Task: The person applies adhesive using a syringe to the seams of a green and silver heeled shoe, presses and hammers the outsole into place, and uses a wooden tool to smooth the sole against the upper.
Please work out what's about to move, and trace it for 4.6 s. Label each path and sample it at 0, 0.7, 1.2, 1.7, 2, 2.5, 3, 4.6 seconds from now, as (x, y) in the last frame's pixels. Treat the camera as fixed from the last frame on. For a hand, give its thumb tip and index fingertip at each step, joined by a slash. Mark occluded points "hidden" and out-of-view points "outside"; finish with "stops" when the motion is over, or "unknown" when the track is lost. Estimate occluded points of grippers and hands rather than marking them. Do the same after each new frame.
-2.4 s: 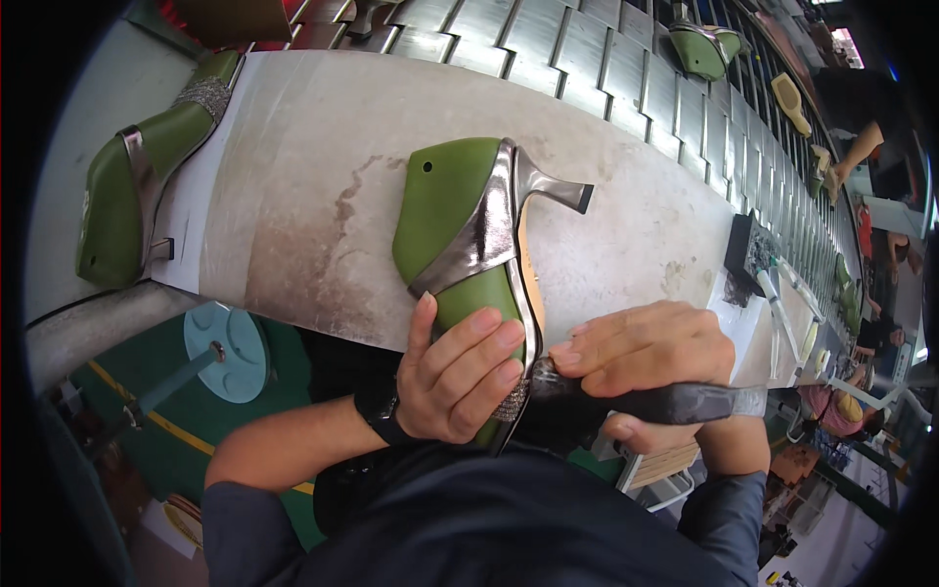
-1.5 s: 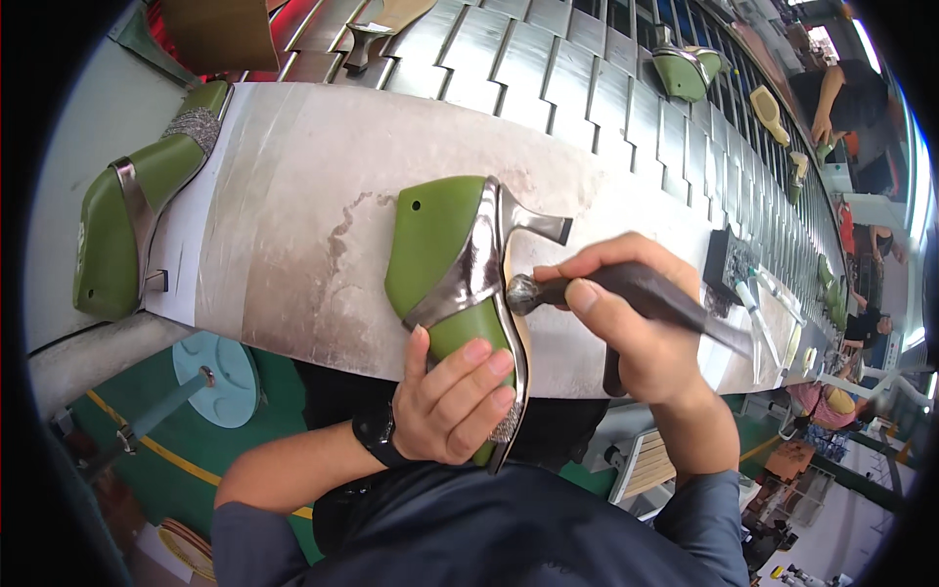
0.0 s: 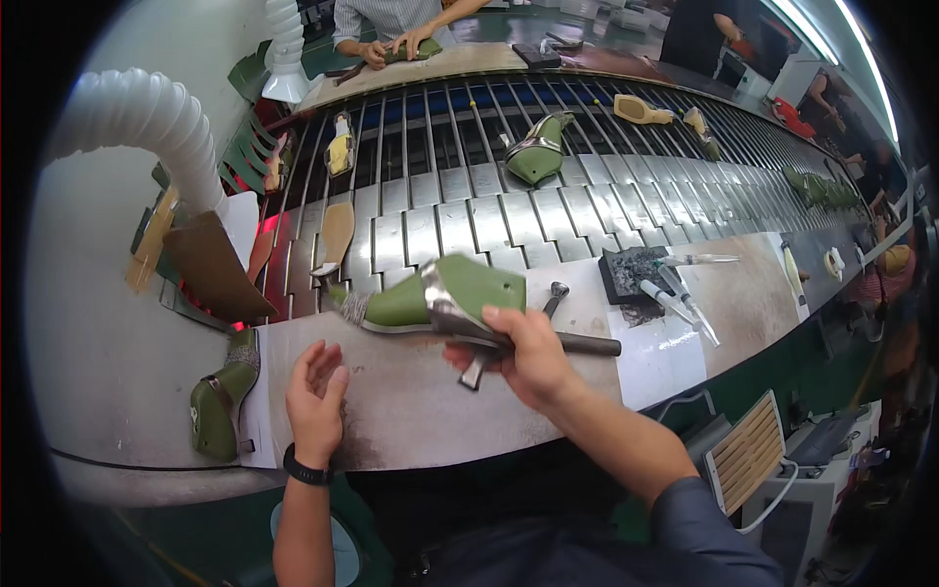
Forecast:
green and silver heeled shoe on a last: (433, 301) (501, 201) stops
green and silver heeled shoe on a last: (340, 147) (340, 147) (338, 139) (326, 178) (304, 353) (338, 380) (292, 435) (345, 497)
tan outsole with silver heel: (336, 239) (456, 270) (435, 308) (422, 278) (445, 260) (450, 318) (468, 316) (476, 464)
left hand: (336, 366)/(323, 335) (453, 306)/(446, 275) (360, 155)/(315, 146) (323, 212)/(289, 191) (325, 400)/(268, 362) (322, 426)/(277, 410) (269, 458)/(246, 437) (375, 570)/(400, 427)
right hand: (489, 300)/(463, 309) (449, 280)/(447, 264) (445, 305)/(442, 282) (444, 290)/(439, 268) (449, 287)/(461, 243) (429, 399)/(435, 375) (444, 356)/(460, 376) (424, 542)/(419, 542)

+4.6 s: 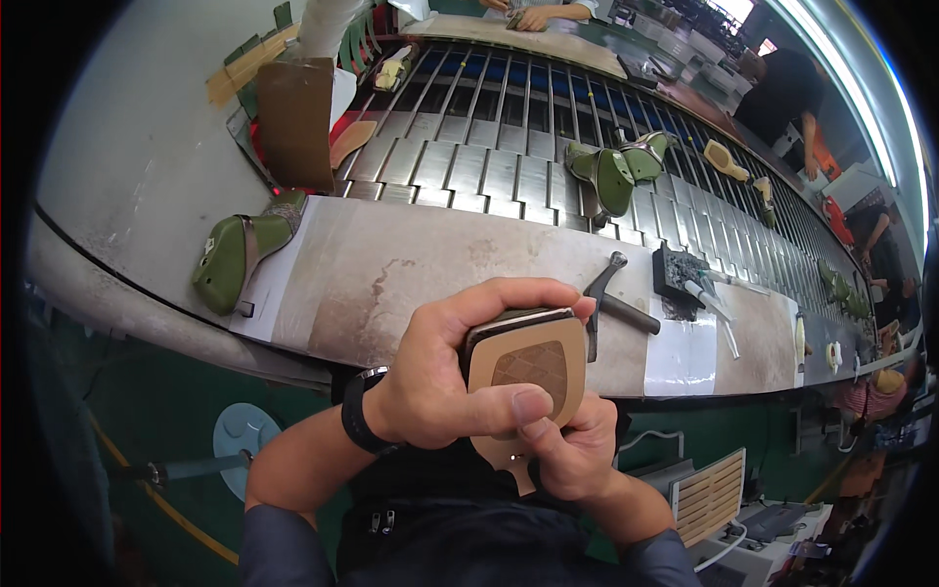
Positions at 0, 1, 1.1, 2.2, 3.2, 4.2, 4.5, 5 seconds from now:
green and silver heeled shoe on a last: (491, 335) (490, 325) (492, 324) (440, 309) (417, 321) (563, 319) (593, 378) (441, 343)
tan outsole with silver heel: (525, 384) (558, 347) (561, 345) (516, 392) (381, 371) (408, 348) (534, 322) (419, 349)
left hand: (543, 397)/(562, 283) (465, 211)/(567, 223) (469, 202)/(570, 219) (465, 349)/(515, 293) (379, 286)/(363, 272) (424, 312)/(426, 282) (350, 226)/(414, 236) (348, 232)/(401, 255)
right hand: (524, 413)/(505, 421) (560, 352)/(523, 356) (568, 344)/(527, 345) (543, 397)/(515, 420) (406, 414)/(441, 425) (417, 362)/(471, 315) (585, 288)/(573, 291) (440, 358)/(457, 278)

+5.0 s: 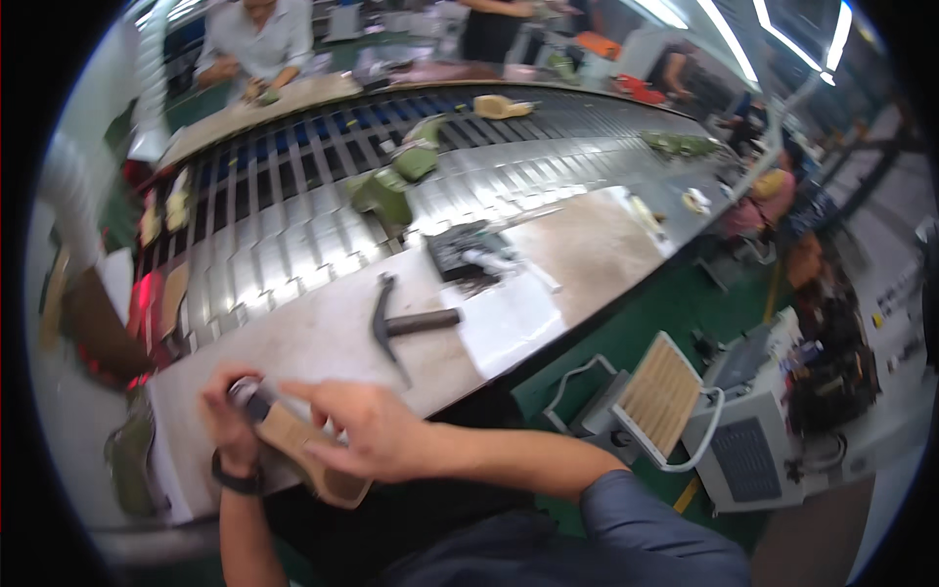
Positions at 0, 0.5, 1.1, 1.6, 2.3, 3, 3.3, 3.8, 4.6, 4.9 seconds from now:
green and silver heeled shoe on a last: (286, 440) (278, 435) (267, 434) (280, 423) (300, 417) (300, 416) (282, 405) (280, 429) stops
tan outsole with silver heel: (301, 443) (298, 444) (286, 433) (296, 420) (319, 411) (319, 408) (285, 380) (292, 446) (300, 465) (302, 455)
left hand: (200, 385)/(251, 374) (206, 389)/(282, 358) (211, 387)/(284, 361) (246, 324)/(279, 329) (274, 312)/(287, 321) (275, 312)/(286, 320) (225, 344)/(237, 337) (305, 473)/(256, 424) (323, 470)/(272, 439) (321, 463)/(267, 433)
right hand: (317, 441)/(286, 375) (308, 422)/(286, 405) (301, 408)/(273, 386) (288, 360)/(259, 349) (278, 373)/(292, 356) (291, 397)/(296, 359) (274, 390)/(280, 351) (306, 440)/(279, 390) (307, 454)/(275, 415) (307, 449)/(276, 412)

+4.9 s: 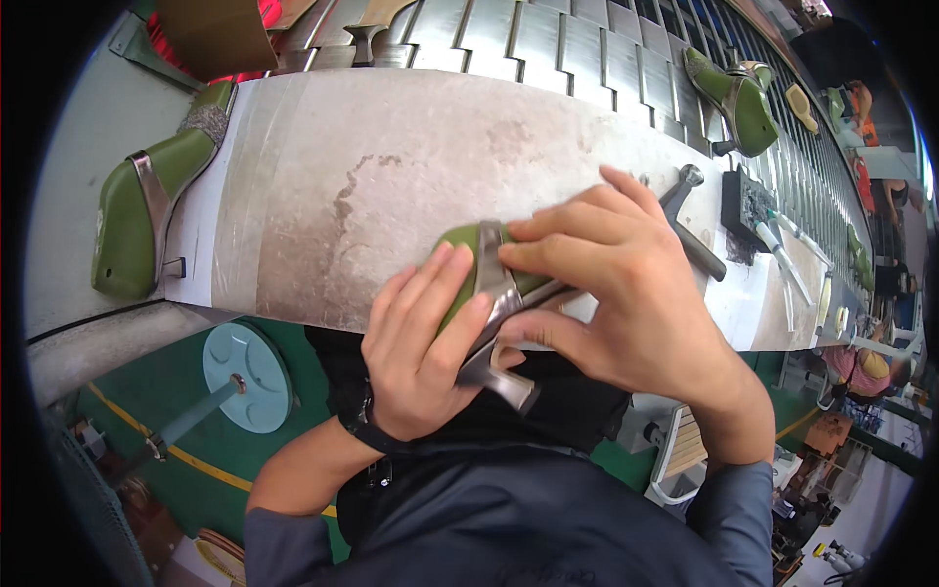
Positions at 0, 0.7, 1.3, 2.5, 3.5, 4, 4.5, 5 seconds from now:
cobbler's hammer: (684, 225) (660, 233) (695, 292) (711, 203) (559, 376) (551, 381) (567, 360) (657, 295)
green and silver heeled shoe on a last: (491, 279) (547, 228) (562, 225) (558, 222) (527, 221) (518, 222) (507, 221) (531, 237)
tan outsole with silver heel: (514, 338) (573, 257) (595, 223) (589, 201) (539, 259) (531, 259) (520, 256) (565, 222)
left hand: (507, 345)/(487, 283) (540, 273)/(516, 222) (556, 268)/(607, 161) (538, 274)/(580, 144) (512, 227)/(513, 174) (501, 227)/(505, 173) (491, 220)/(500, 172) (529, 280)/(559, 156)
right hand: (526, 331)/(515, 252) (680, 256)/(673, 203) (682, 259)/(653, 231) (649, 207)/(640, 175) (514, 359)/(527, 309) (507, 363)/(511, 321) (504, 347)/(505, 295) (600, 293)/(613, 238)

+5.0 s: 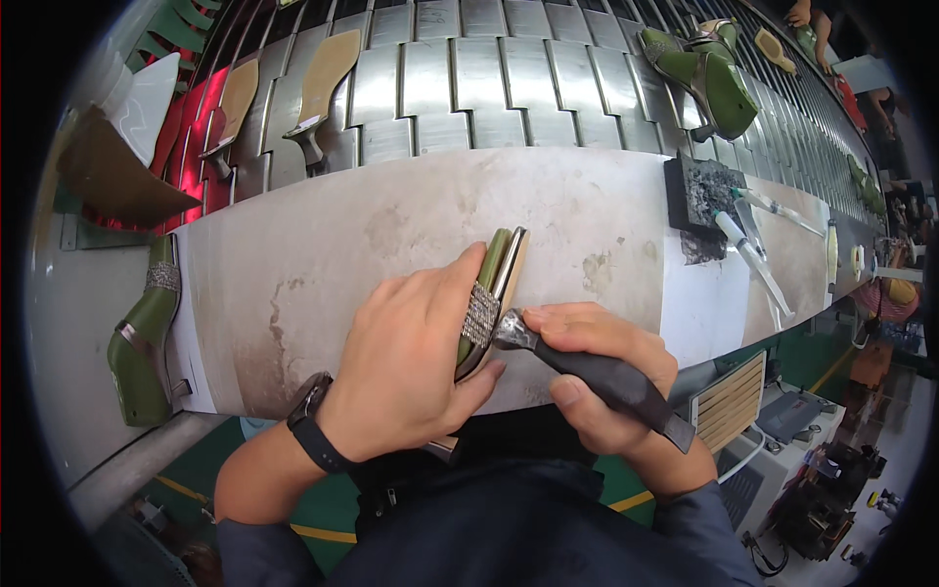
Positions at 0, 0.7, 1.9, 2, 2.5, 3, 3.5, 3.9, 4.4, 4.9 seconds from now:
cobbler's hammer: (605, 379) (616, 278) outside outside outside (517, 439) (470, 453) (459, 456) (443, 481) (436, 545)
green and silver heeled shoe on a last: (475, 326) (468, 322) (388, 342) (392, 342) (347, 404) (346, 365) (342, 360) (337, 361) (347, 351) (347, 350)
tan outsole with silver heel: (508, 301) (496, 295) (468, 355) (481, 355) (460, 484) (396, 364) (390, 349) (381, 352) (392, 345) (391, 342)
left hand: (487, 362)/(484, 235) (478, 359)/(470, 244) (487, 403)/(457, 312) (495, 402)/(459, 309) (464, 449)/(444, 460) (436, 413)/(360, 415) (416, 422)/(385, 419) (393, 416)/(370, 409) stops
right hand: (549, 377)/(550, 323) (559, 287)/(555, 229) (578, 578)/(624, 561) (545, 581)/(564, 573) outside/(508, 566) (485, 423)/(472, 395) (459, 452)/(441, 421) (441, 456)/(423, 422) (429, 471)/(412, 442) (422, 517)/(398, 498)

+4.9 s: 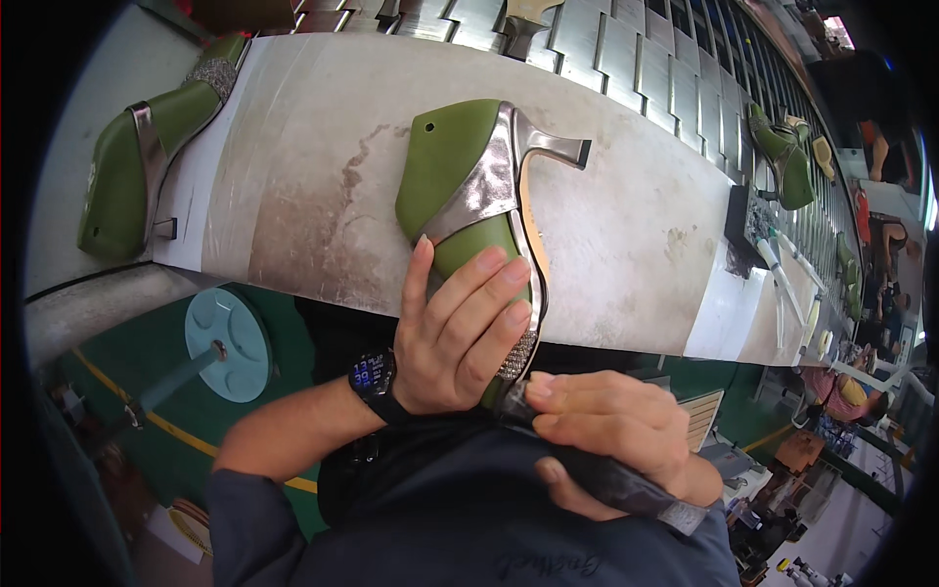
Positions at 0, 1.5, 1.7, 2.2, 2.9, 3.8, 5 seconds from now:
cobbler's hammer: (605, 470) (639, 208) (611, 186) (632, 163) (654, 242) stops
green and silver heeled shoe on a last: (472, 235) (465, 237) (462, 238) (455, 229) (484, 272) (709, 84) (709, 84)
tan outsole with silver heel: (534, 242) (522, 233) (530, 262) (514, 256) (455, 342) (682, 111) (682, 111)
tan outsole with silver heel: (528, 18) (528, 18) (528, 18) (528, 18) (528, 18) (568, 8) (580, 30)
left hand: (513, 326)/(523, 302) (519, 342)/(510, 309) (507, 342)/(513, 321) (514, 335)/(493, 290) (268, 259)/(328, 180) (528, 7)/outside (315, 86)/(244, 13)
right hand: (540, 450)/(544, 417) (577, 227)/(563, 209) (561, 204)/(553, 174) (546, 183)/(540, 188) (651, 279)/(536, 246) (532, 69)/(536, 46) (560, 26)/(553, 13)

